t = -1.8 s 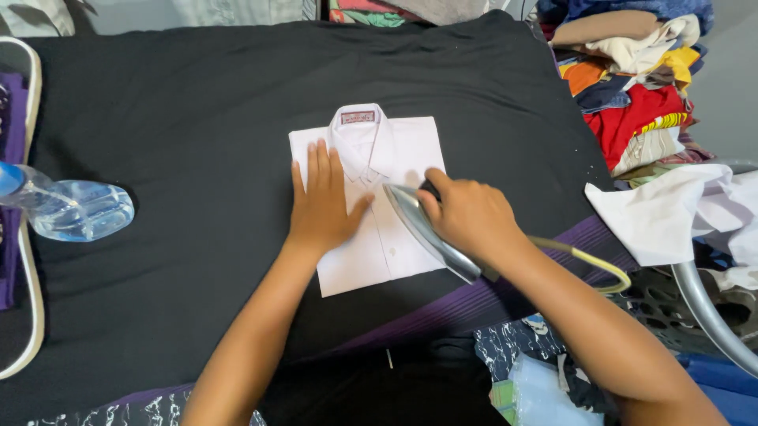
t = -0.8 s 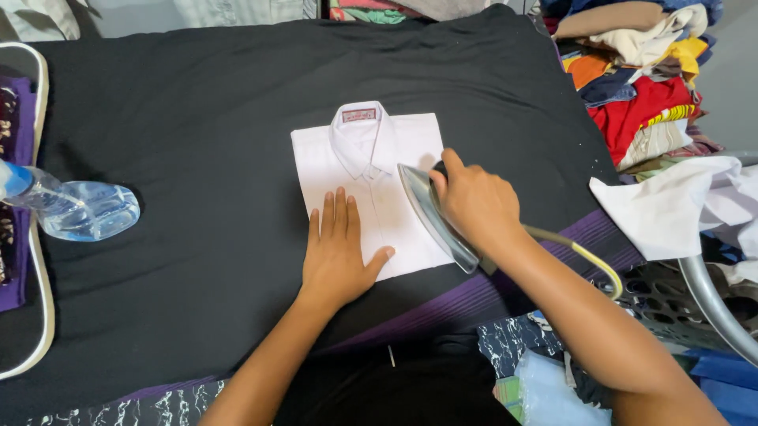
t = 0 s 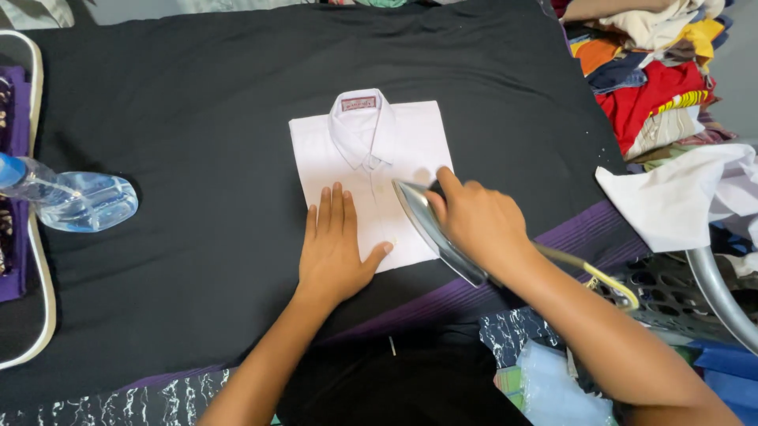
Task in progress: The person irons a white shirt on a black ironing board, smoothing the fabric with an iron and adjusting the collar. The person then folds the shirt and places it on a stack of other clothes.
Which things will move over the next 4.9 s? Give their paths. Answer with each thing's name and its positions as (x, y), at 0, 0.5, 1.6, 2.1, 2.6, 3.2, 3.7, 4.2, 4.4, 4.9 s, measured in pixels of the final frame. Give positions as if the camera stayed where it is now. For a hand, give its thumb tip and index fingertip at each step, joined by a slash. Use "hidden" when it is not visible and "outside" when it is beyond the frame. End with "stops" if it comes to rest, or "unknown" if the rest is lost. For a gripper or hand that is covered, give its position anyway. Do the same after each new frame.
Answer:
clothes iron: (443, 232) (450, 241) (433, 251) (460, 241) (417, 218) (439, 216) (450, 211) (435, 203) (434, 202) (431, 197)
left hand: (389, 247)/(346, 197) (386, 254)/(343, 205) (323, 293)/(324, 280) (325, 296)/(326, 282) (379, 268)/(330, 220) (380, 268)/(330, 221) (379, 267)/(329, 221) (351, 164)/(355, 144) (353, 156)/(352, 142) (358, 150)/(354, 141)
right hand: (433, 194)/(441, 178) (445, 216)/(450, 193) (425, 272)/(440, 252) (461, 243)/(475, 229) (407, 210)/(417, 194) (433, 210)/(444, 195) (442, 185)/(459, 175) (422, 176)/(439, 168) (423, 174)/(438, 167) (414, 174)/(432, 165)

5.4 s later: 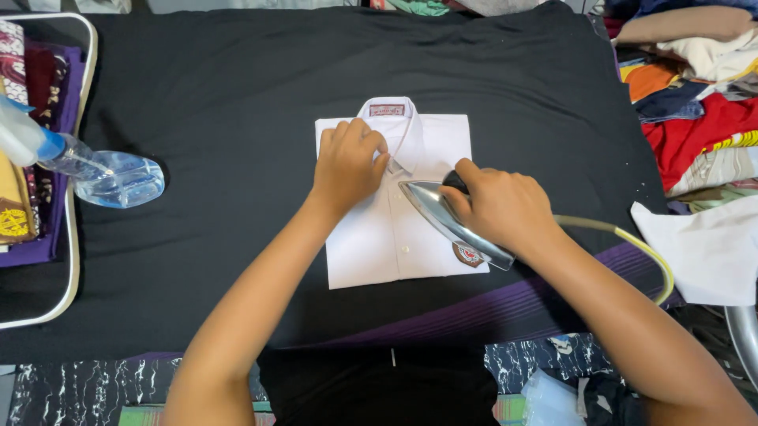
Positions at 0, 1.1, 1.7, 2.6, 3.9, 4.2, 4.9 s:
clothes iron: (457, 221) (458, 219) (453, 214) (458, 221) (587, 156) (497, 201) (605, 130)
left hand: (383, 155)/(378, 151) (377, 156)/(370, 165) (379, 154)/(369, 162) (376, 157)/(366, 163) (345, 191)/(314, 154) (361, 146)/(330, 108) (351, 139)/(335, 109)
right hand: (447, 193)/(467, 188) (444, 187)/(467, 183) (444, 181)/(465, 176) (441, 192)/(462, 187) (612, 147)/(627, 131) (481, 179)/(488, 163) (656, 115)/(654, 120)

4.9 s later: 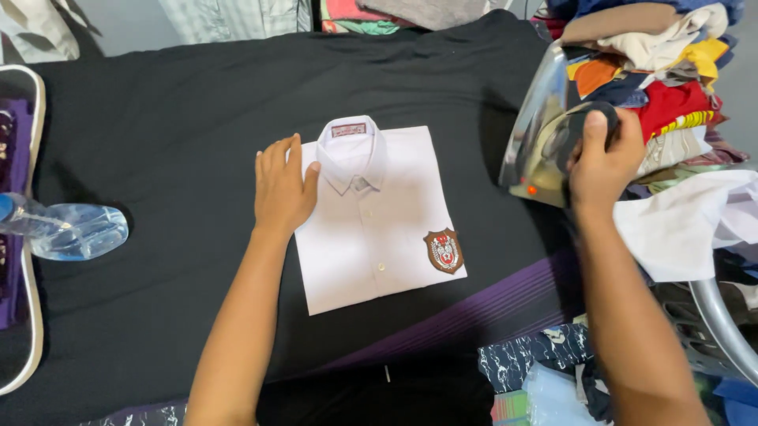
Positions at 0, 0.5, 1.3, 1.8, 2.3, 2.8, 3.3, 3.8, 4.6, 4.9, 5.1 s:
folded white shirt with badge: (373, 217) (373, 217) (363, 206) (333, 183) (334, 195) (341, 189) stops
clothes iron: (550, 136) (577, 180) (563, 180) (563, 180) (563, 180) (563, 180) (551, 162) (409, 237) (370, 232) (370, 234) (377, 243)
left hand: (315, 166)/(296, 138) (308, 157)/(303, 144) (304, 150)/(300, 140) (235, 176)/(225, 166) (272, 253)/(248, 238) (282, 275)/(266, 242) (277, 273)/(262, 249) (278, 269)/(265, 245) (278, 267)/(262, 250) (277, 271)/(261, 251) (276, 270)/(256, 260)
right hand: (597, 116)/(597, 120) (602, 199)/(599, 182) (443, 254)/(458, 243) (440, 145)/(439, 124) (400, 248)/(399, 208) (580, 245)/(594, 237) (623, 152)/(606, 160) (402, 215)/(418, 197) (347, 204)/(376, 192) (344, 203)/(376, 196) (354, 231)/(379, 213)

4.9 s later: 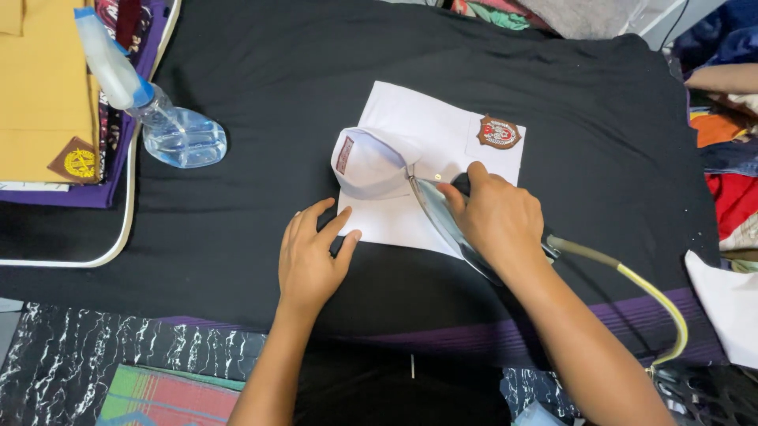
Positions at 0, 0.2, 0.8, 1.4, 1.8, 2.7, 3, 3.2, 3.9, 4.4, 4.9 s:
clothes iron: (464, 225) (471, 235) (426, 224) (423, 225) (420, 224) (542, 268) (539, 274) (563, 273) (673, 196) (664, 203) (664, 203)
left hand: (358, 233)/(349, 211) (357, 233)/(341, 217) (349, 236)/(340, 234) (345, 233)/(329, 236) (347, 235)/(322, 236) (367, 242)/(349, 230) (366, 243)/(349, 230) (366, 244)/(350, 230) (361, 238)/(347, 228) (362, 251)/(331, 225) (468, 335)/(434, 284)
right hand: (442, 188)/(474, 190) (447, 217)/(473, 208) (395, 206)/(423, 199) (385, 211)/(411, 201) (384, 212)/(407, 201) (532, 252)/(560, 246) (530, 261)/(553, 253) (556, 257)/(582, 252) (753, 225)/(728, 222) (688, 293)/(702, 294) (504, 178)/(506, 189)

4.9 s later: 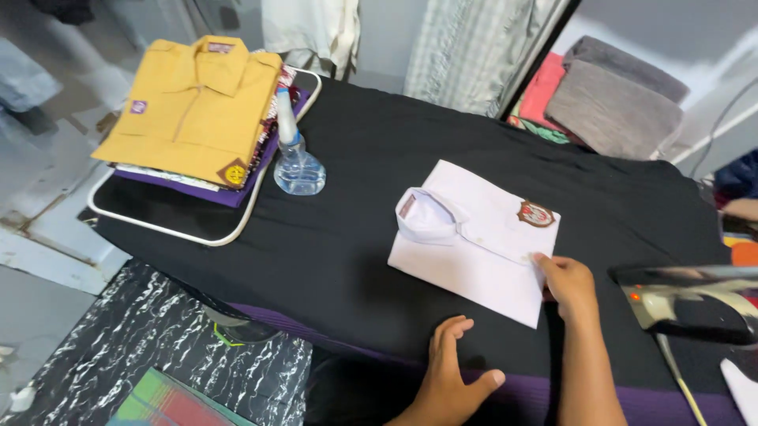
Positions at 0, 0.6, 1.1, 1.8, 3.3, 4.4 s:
folded white shirt with badge: (478, 241) (486, 252) (459, 296) (298, 381) (204, 112) (212, 103)
left hand: (494, 374)/(469, 323) (475, 295)/(488, 278) (435, 343)/(440, 318) (193, 413)/(203, 363) (136, 144)/(136, 136) (147, 63)/(139, 84)
right hand: (540, 256)/(541, 268) (545, 269)/(536, 254) (559, 318)/(543, 304) (431, 347)/(408, 313) (244, 161)/(257, 144) (245, 78)/(262, 62)

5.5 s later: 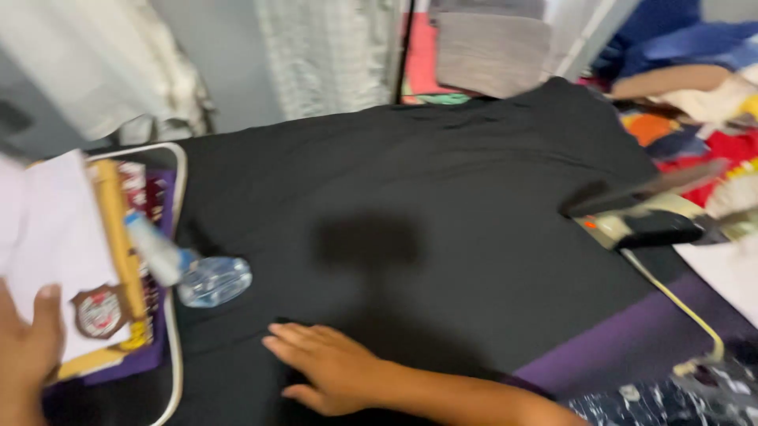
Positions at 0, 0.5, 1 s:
right hand: (293, 395)/(270, 342) (527, 336)/(542, 290) (636, 342)/(653, 310)

